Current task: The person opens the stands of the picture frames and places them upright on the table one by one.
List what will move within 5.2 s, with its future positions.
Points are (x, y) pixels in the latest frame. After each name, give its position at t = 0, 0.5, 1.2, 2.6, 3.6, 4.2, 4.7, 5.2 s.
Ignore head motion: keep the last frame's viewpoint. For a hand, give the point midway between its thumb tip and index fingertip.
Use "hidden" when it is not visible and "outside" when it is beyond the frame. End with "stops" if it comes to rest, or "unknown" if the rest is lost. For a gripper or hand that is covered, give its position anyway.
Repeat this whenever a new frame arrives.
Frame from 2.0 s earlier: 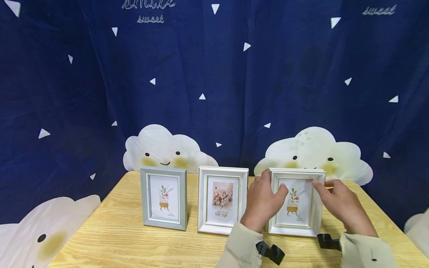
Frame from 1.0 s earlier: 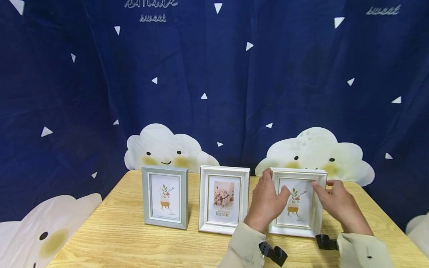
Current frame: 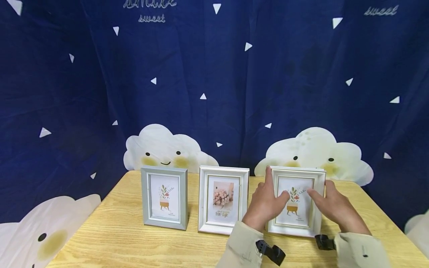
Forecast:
white picture frame with potted plant print: (296, 202) (298, 192) (300, 184) (316, 188) (328, 195) (323, 194) (320, 194) (319, 194)
left hand: (279, 177) (278, 173) (277, 165) (304, 171) (326, 182) (306, 211) (303, 213) (287, 203)
right hand: (318, 181) (322, 177) (327, 172) (327, 169) (324, 168) (324, 167) (324, 166) (325, 171)

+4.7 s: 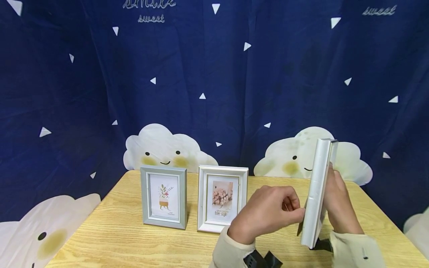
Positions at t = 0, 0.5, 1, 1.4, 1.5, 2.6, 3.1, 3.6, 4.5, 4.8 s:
white picture frame with potted plant print: (318, 193) (317, 193) (316, 194) (314, 193) (313, 194) (308, 192) (299, 199) (294, 206) (293, 211) (293, 212)
left hand: (301, 211) (285, 201) (275, 187) (272, 184) (272, 184) (271, 186) (269, 195) (269, 203) (272, 209) (271, 211)
right hand: (323, 165) (323, 170) (322, 169) (320, 170) (321, 170) (317, 165) (308, 173) (303, 178) (302, 183) (300, 184)

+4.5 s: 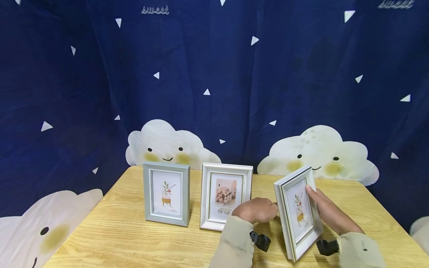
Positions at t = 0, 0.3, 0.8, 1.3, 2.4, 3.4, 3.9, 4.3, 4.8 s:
white picture frame with potted plant print: (298, 211) (298, 212) (297, 213) (297, 212) (298, 213) (296, 211) (293, 211) (293, 210) (290, 207)
left hand: (277, 209) (276, 211) (276, 212) (273, 208) (291, 203) (285, 199) (278, 182) (276, 179) (271, 175)
right hand: (307, 183) (306, 184) (305, 185) (306, 186) (316, 169) (316, 169) (319, 169) stops

